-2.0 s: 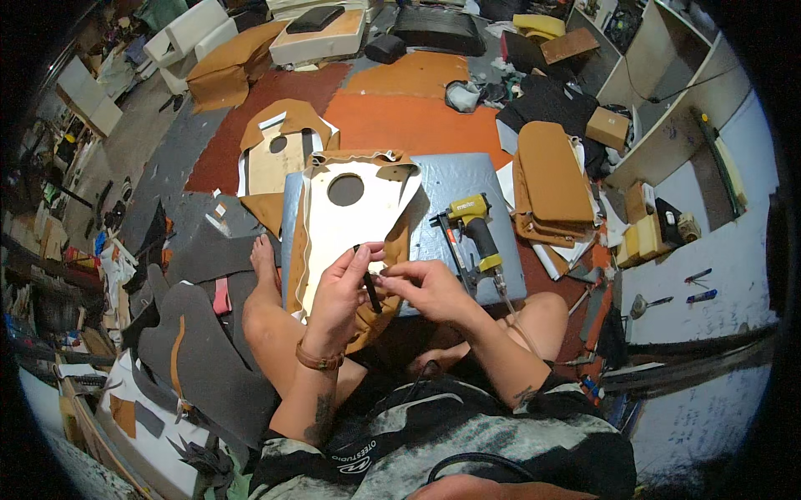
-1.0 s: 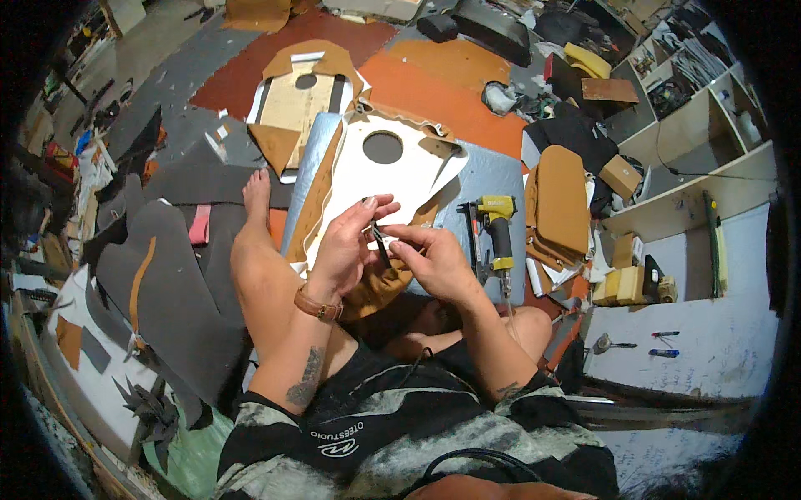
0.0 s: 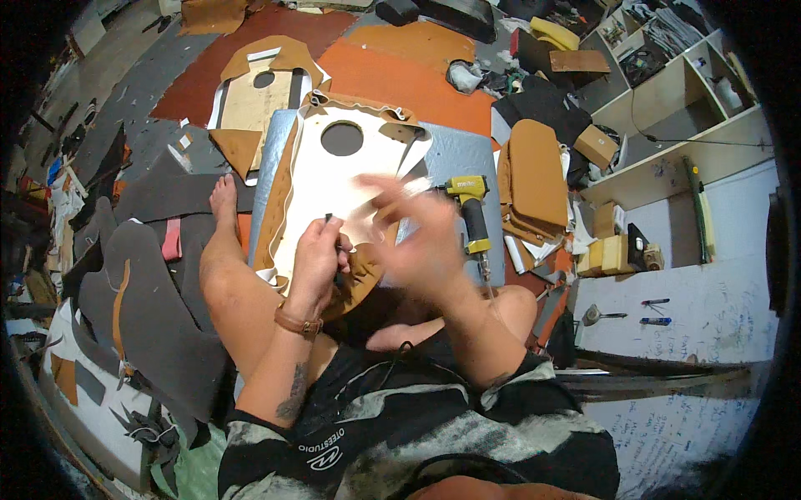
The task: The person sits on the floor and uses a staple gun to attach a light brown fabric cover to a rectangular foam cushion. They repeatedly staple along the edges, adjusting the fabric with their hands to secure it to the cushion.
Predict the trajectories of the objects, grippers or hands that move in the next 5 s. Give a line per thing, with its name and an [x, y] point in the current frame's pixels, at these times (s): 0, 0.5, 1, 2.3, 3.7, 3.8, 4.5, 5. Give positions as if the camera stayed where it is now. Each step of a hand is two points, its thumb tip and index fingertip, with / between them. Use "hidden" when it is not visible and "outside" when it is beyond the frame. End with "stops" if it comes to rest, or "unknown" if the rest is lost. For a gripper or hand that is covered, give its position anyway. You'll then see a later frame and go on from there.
yellow and black pneumatic staple gun: [471, 212] [460, 215] [475, 221] [435, 296] [473, 231] [473, 231] [448, 226] [438, 227]
dark strip of staples: [337, 247] [396, 238] [475, 230] hidden hidden hidden hidden hidden
left hand: [337, 218]/[343, 223] [393, 216]/[392, 220] [488, 225]/[475, 232] [421, 226]/[413, 223] [398, 282]/[386, 283] [370, 246]/[365, 255] [418, 253]/[418, 267] [432, 224]/[425, 255]
right hand: [326, 252]/[347, 165] [463, 224]/[464, 221] [484, 231]/[469, 225] [452, 299]/[418, 303] [384, 239]/[387, 230] [395, 238]/[400, 227] [448, 233]/[469, 217] [419, 216]/[417, 213]

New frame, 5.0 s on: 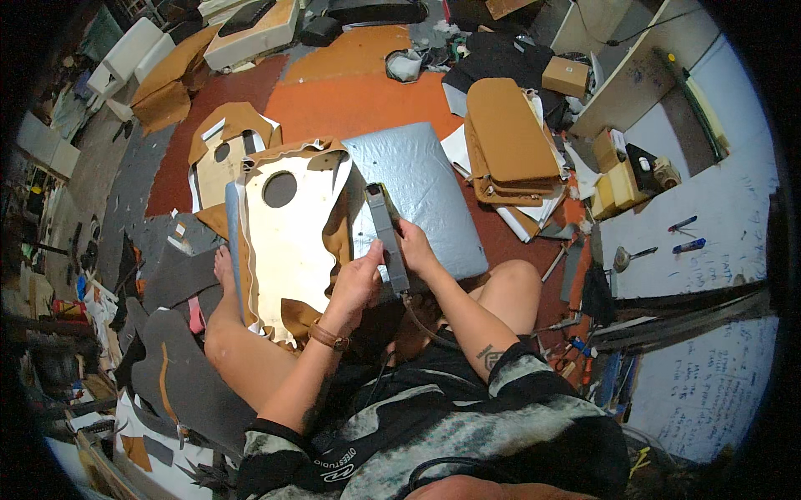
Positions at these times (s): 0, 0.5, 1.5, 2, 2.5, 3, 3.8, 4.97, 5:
left hand: [375, 238]/[384, 269] [407, 280]/[399, 270] [352, 260]/[359, 246] [356, 254]/[360, 243] [394, 261]/[390, 244] [393, 263]/[397, 246] [394, 258]/[349, 207] [414, 250]/[367, 197] [416, 254]/[369, 200]

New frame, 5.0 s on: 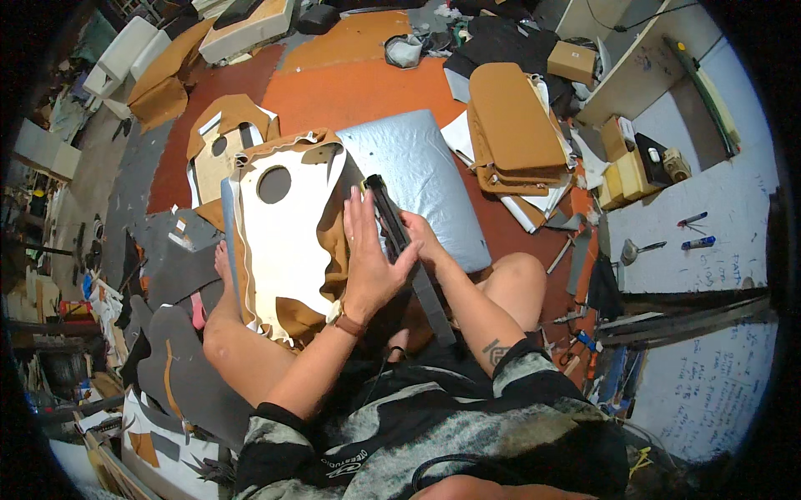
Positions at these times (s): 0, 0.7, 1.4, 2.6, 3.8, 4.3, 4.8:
left hand: [416, 246]/[366, 191] [419, 276]/[395, 240] [408, 271]/[396, 240] [395, 264]/[396, 252] [414, 278]/[387, 238] [412, 262]/[378, 239] [357, 189]/[357, 177]

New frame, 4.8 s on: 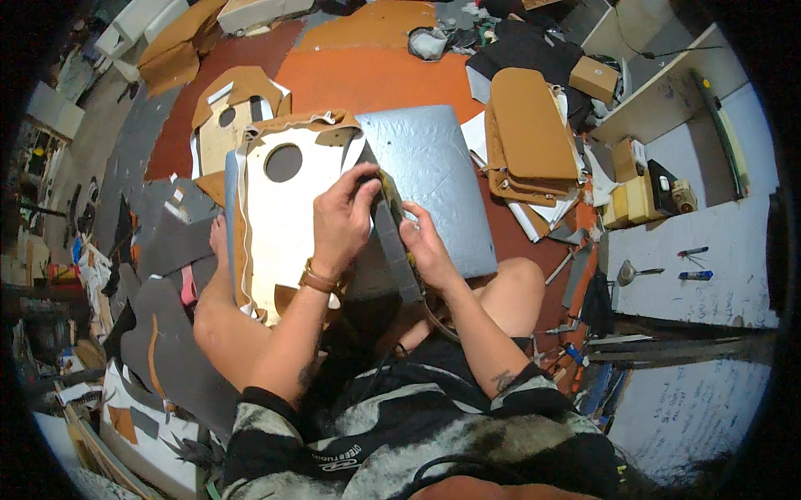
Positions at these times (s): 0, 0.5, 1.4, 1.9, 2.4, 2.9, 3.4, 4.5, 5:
yellow and black pneumatic staple gun: [394, 231] [395, 255] [406, 244] [394, 241] [378, 226] [384, 230] [375, 234] [440, 228] [440, 236]
left hand: [374, 181]/[374, 169] [357, 200]/[365, 175] [344, 258]/[334, 251] [340, 254]/[333, 239] [349, 251]/[333, 243] [335, 243]/[327, 226] [334, 240]/[324, 222] [334, 233]/[324, 225] [336, 204]/[319, 214]
right hand: [401, 224]/[393, 220] [413, 243]/[392, 242] [410, 273]/[411, 259] [395, 269]/[398, 254] [382, 254]/[388, 238] [387, 259]/[392, 245] [387, 265]/[396, 248] [426, 252]/[441, 241] [430, 255]/[441, 245]

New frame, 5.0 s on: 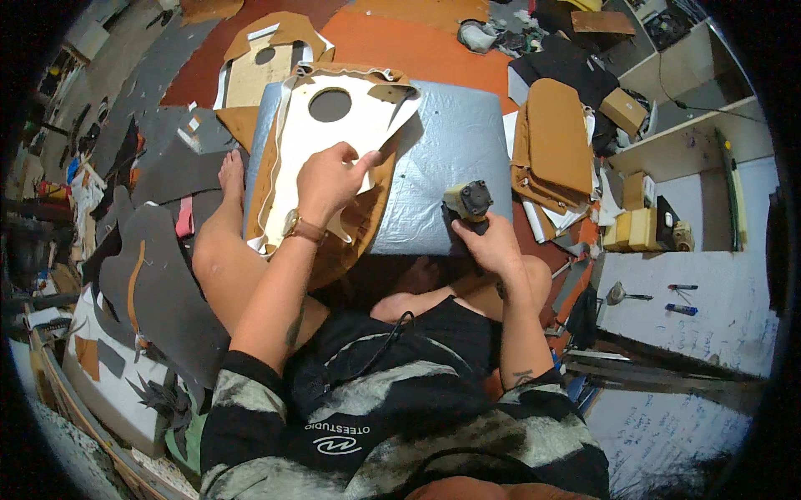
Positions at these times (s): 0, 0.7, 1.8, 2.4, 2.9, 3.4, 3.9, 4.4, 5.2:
yellow and black pneumatic staple gun: [466, 210] [405, 167] [471, 138] [460, 126] [459, 125] [466, 127] [489, 145] [450, 186] [439, 215]
wood-backed cushion with light brown cover: [322, 165] [322, 161] [331, 188] [345, 184] [342, 181] [333, 183] [336, 187] [337, 190] [335, 195]
left hand: [376, 155]/[352, 162] [368, 171]/[357, 163] [420, 183]/[409, 165] [447, 156]/[431, 147] [425, 193]/[402, 180] [400, 188]/[389, 183] [408, 180]/[391, 182] [413, 177]/[395, 181] [414, 177]/[400, 173]
right hand: [454, 225]/[463, 220] [416, 195]/[423, 182] [457, 158]/[463, 153] [450, 146]/[467, 152] [449, 144]/[466, 149] [455, 146]/[463, 148] [476, 162]/[482, 157] [447, 207]/[457, 198] [437, 236]/[452, 226]

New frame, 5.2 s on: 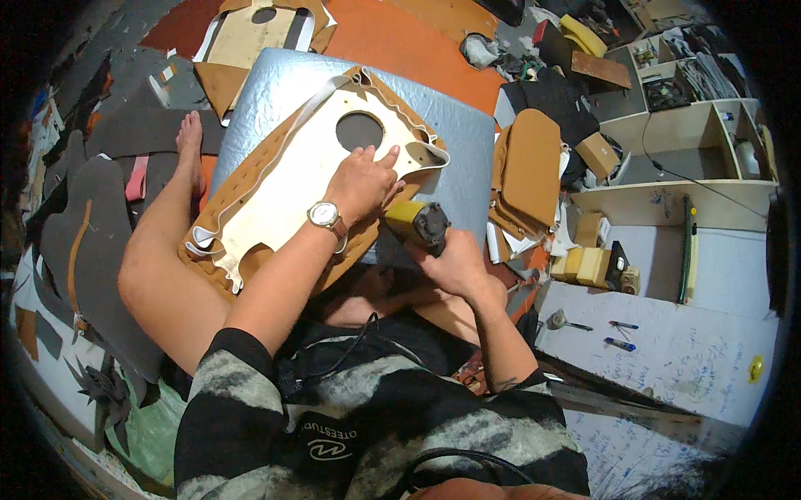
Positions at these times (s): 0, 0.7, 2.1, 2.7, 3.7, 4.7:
yellow and black pneumatic staple gun: [418, 227] [444, 223] [433, 267] [455, 259] [442, 235] [441, 232]
wood-backed cushion with light brown cover: [310, 185] [299, 189] [299, 187] [295, 174] [299, 181] [293, 177]
left hand: [398, 184]/[383, 175] [394, 258]/[379, 229] [403, 220]/[390, 219] [406, 221]/[398, 189] [394, 205]/[392, 197] [391, 196]/[376, 189]
right hand: [414, 250]/[427, 240] [434, 247]/[439, 233] [418, 278]/[424, 268] [439, 267]/[443, 256] [426, 251]/[432, 245] [421, 248]/[426, 243]

